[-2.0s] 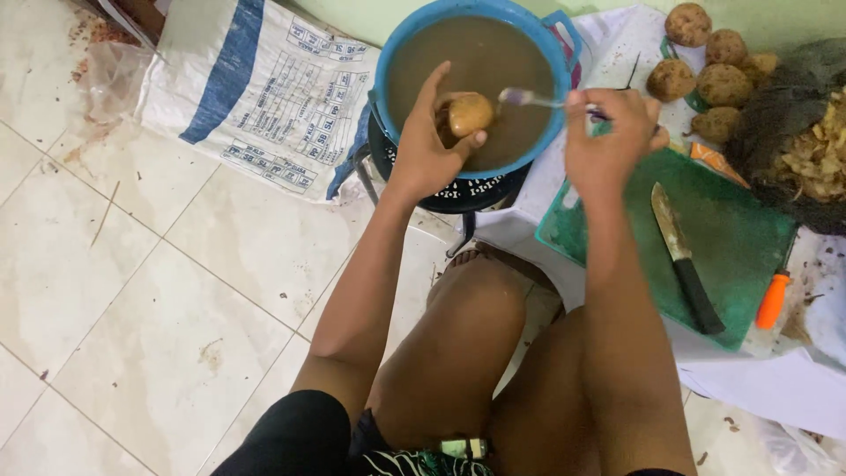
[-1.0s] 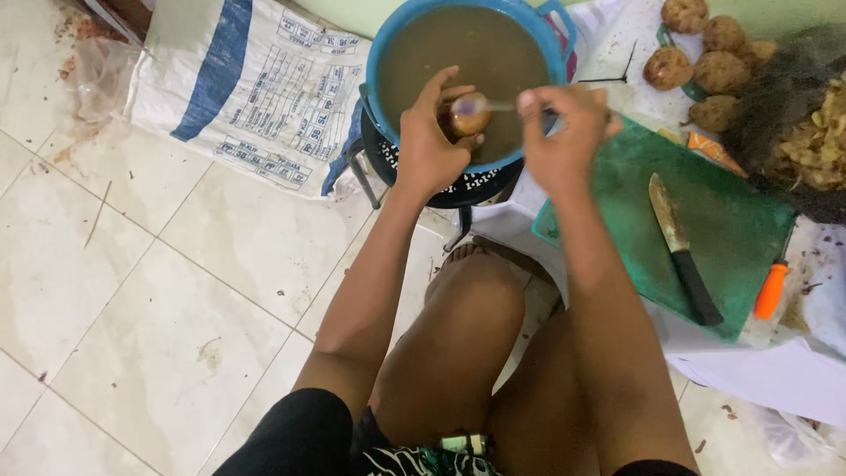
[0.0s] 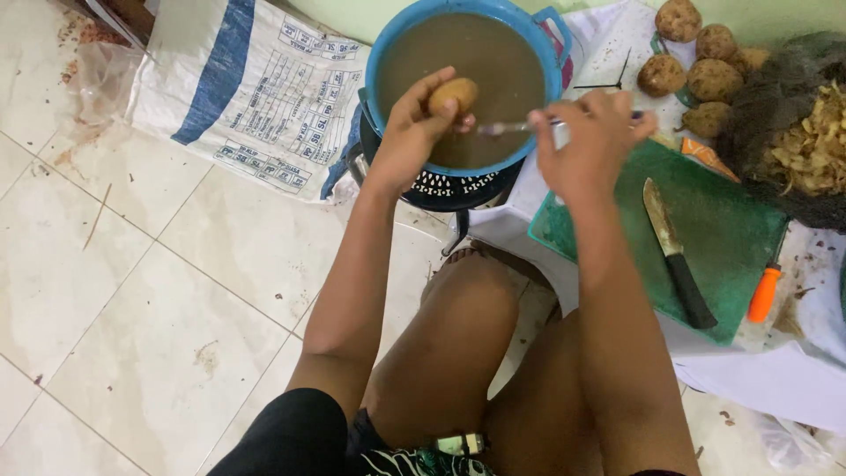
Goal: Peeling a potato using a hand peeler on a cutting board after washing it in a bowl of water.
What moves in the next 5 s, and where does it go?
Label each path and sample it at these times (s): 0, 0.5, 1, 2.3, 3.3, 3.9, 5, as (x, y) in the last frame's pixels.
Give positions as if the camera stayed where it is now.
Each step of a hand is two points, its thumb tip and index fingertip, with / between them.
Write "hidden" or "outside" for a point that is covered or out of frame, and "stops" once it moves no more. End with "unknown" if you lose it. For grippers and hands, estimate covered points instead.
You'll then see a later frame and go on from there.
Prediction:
purple toothbrush: (535, 126) (511, 109) (516, 104) (538, 107) (506, 115) (501, 113) (520, 106)
left hand: (456, 102)/(454, 72) (441, 93)/(468, 101) (436, 95)/(465, 96) (448, 79)/(468, 86) (462, 77)/(467, 103) (452, 78)/(479, 93) (443, 81)/(457, 90)
right hand: (534, 111)/(543, 113) (527, 96)/(522, 115) (534, 96)/(529, 113) (549, 95)/(549, 109) (521, 104)/(521, 114) (515, 104)/(513, 113) (535, 95)/(537, 103)

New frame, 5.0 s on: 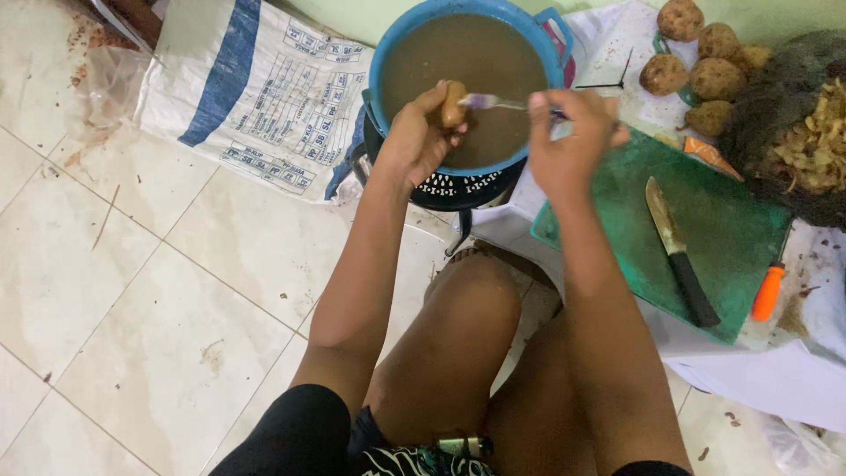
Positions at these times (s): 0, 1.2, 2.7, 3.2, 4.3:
small potato: (452, 103) (461, 105) (457, 66) (467, 66) (428, 108)
purple toothbrush: (521, 106) (548, 105) (531, 116) (514, 128) (822, 223)
left hand: (444, 82)/(459, 90) (463, 92)/(466, 83) (437, 58)/(452, 43) (451, 58)/(458, 35) (427, 134)/(436, 108)
right hand: (536, 95)/(538, 103) (559, 96)/(561, 105) (540, 106)/(544, 117) (518, 117)/(527, 122) (798, 249)/(812, 235)

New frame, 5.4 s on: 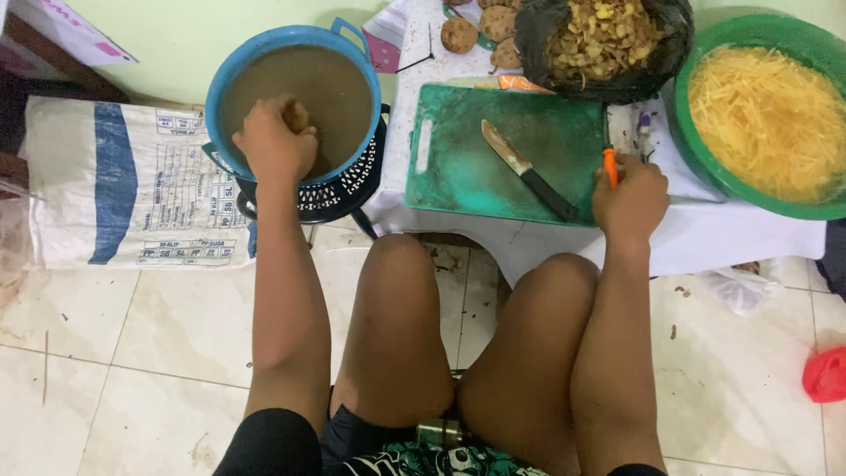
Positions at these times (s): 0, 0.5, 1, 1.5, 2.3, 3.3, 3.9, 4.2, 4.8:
small potato: (296, 118) (374, 94) (463, 116) (481, 144) (485, 139) (485, 139) (487, 143) (479, 140) (487, 135)
orange-handled peeler: (608, 151) (568, 146) (562, 177) (563, 163) (505, 168) (497, 169) (498, 158) (495, 161) (518, 149)
black-handled knife: (526, 171) (526, 171) (539, 151) (572, 149) (564, 150) stops
left hand: (312, 135)/(294, 103) (363, 84)/(375, 91) (448, 105)/(464, 109) (462, 127)/(495, 136) (472, 116)/(495, 137) (466, 119)/(477, 130) (468, 122)/(473, 130) (461, 122)/(475, 131) (464, 115)/(481, 130)
right hand: (603, 174)/(616, 163) (590, 176)/(584, 164) (566, 195)/(571, 189) (571, 178)/(569, 173) (527, 181)/(519, 169) (509, 182)/(511, 168) (515, 168)/(515, 154) (512, 167)/(512, 156) (537, 160)/(535, 147)

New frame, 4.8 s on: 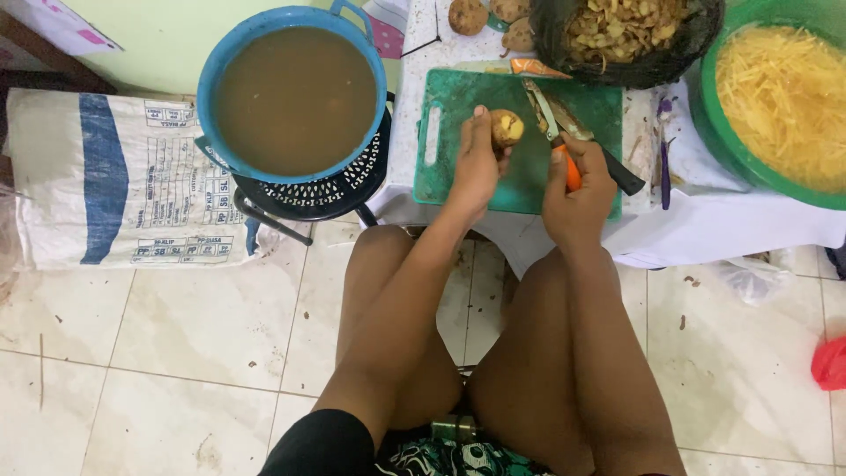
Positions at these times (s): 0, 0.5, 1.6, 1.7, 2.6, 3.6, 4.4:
small potato: (505, 128) (500, 130) (510, 137) (509, 133) (488, 99) (495, 116) (501, 129)
orange-handled peeler: (556, 143) (554, 153) (540, 150) (539, 148) (540, 152) (526, 161) (531, 154)
left hand: (481, 107)/(497, 123) (481, 109)/(487, 119) (490, 120)/(495, 130) (489, 117)/(489, 123) (466, 86)/(470, 94) (475, 88)/(489, 110) (477, 106)/(490, 122)
right hand: (562, 153)/(559, 140) (561, 160)/(557, 148) (545, 156)/(540, 143) (545, 157)/(538, 148) (543, 161)/(543, 144) (530, 174)/(530, 155) (536, 163)/(532, 146)

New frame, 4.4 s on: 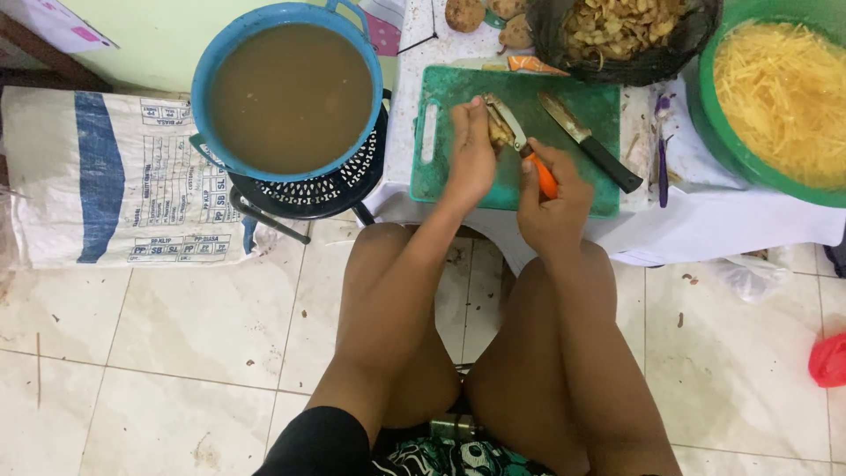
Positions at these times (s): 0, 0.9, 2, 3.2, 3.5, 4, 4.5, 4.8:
orange-handled peeler: (526, 152) (524, 151) (544, 138) (531, 156) (535, 150) (532, 145) (559, 130) (533, 146)
left hand: (472, 104)/(486, 120) (471, 97)/(495, 98) (484, 97)/(497, 116) (483, 90)/(464, 95) (480, 95)/(494, 119) (489, 102)/(500, 117) (494, 91)/(513, 103) (484, 95)/(485, 98)
right hand: (531, 161)/(528, 144) (527, 163)/(529, 141) (552, 150)/(545, 131) (535, 167)/(531, 150) (541, 161)/(536, 143) (543, 158)/(530, 135) (569, 144)/(559, 116) (545, 163)/(531, 138)

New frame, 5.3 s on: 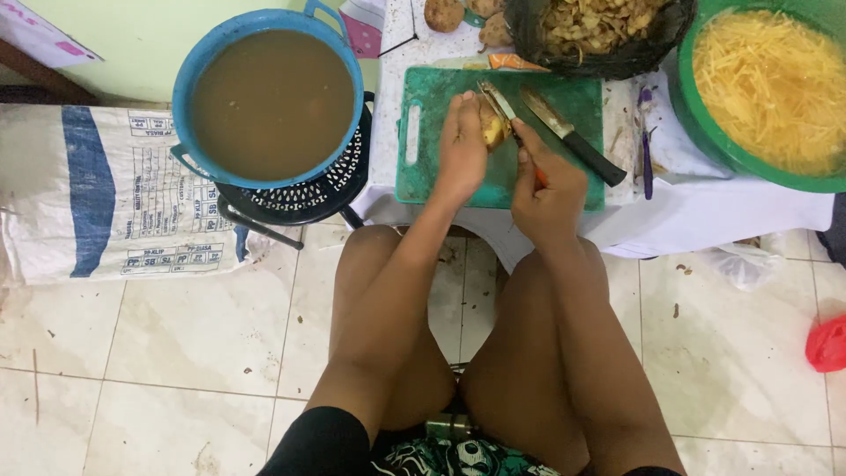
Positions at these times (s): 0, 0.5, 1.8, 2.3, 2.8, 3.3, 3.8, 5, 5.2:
small potato: (490, 124) (485, 122) (498, 131) (477, 115) (470, 118) (473, 122) (484, 125) (478, 118) (474, 113)
orange-handled peeler: (517, 136) (514, 139) (521, 126) (524, 136) (537, 136) (541, 136) (529, 137) (517, 147) (534, 144)
left hand: (473, 93)/(463, 91) (460, 97)/(454, 98) (482, 107)/(489, 129) (464, 99)/(474, 103) (452, 108)/(470, 90) (504, 129)/(479, 101) (520, 129)/(498, 108) (464, 98)/(475, 101) (463, 96)/(462, 97)
right hand: (531, 155)/(516, 130) (528, 150)/(511, 125) (529, 139)/(514, 112) (534, 149)/(538, 117) (541, 147)/(545, 134) (546, 148)/(552, 134) (533, 149)/(539, 133) (519, 156)/(520, 143) (536, 156)/(536, 143)

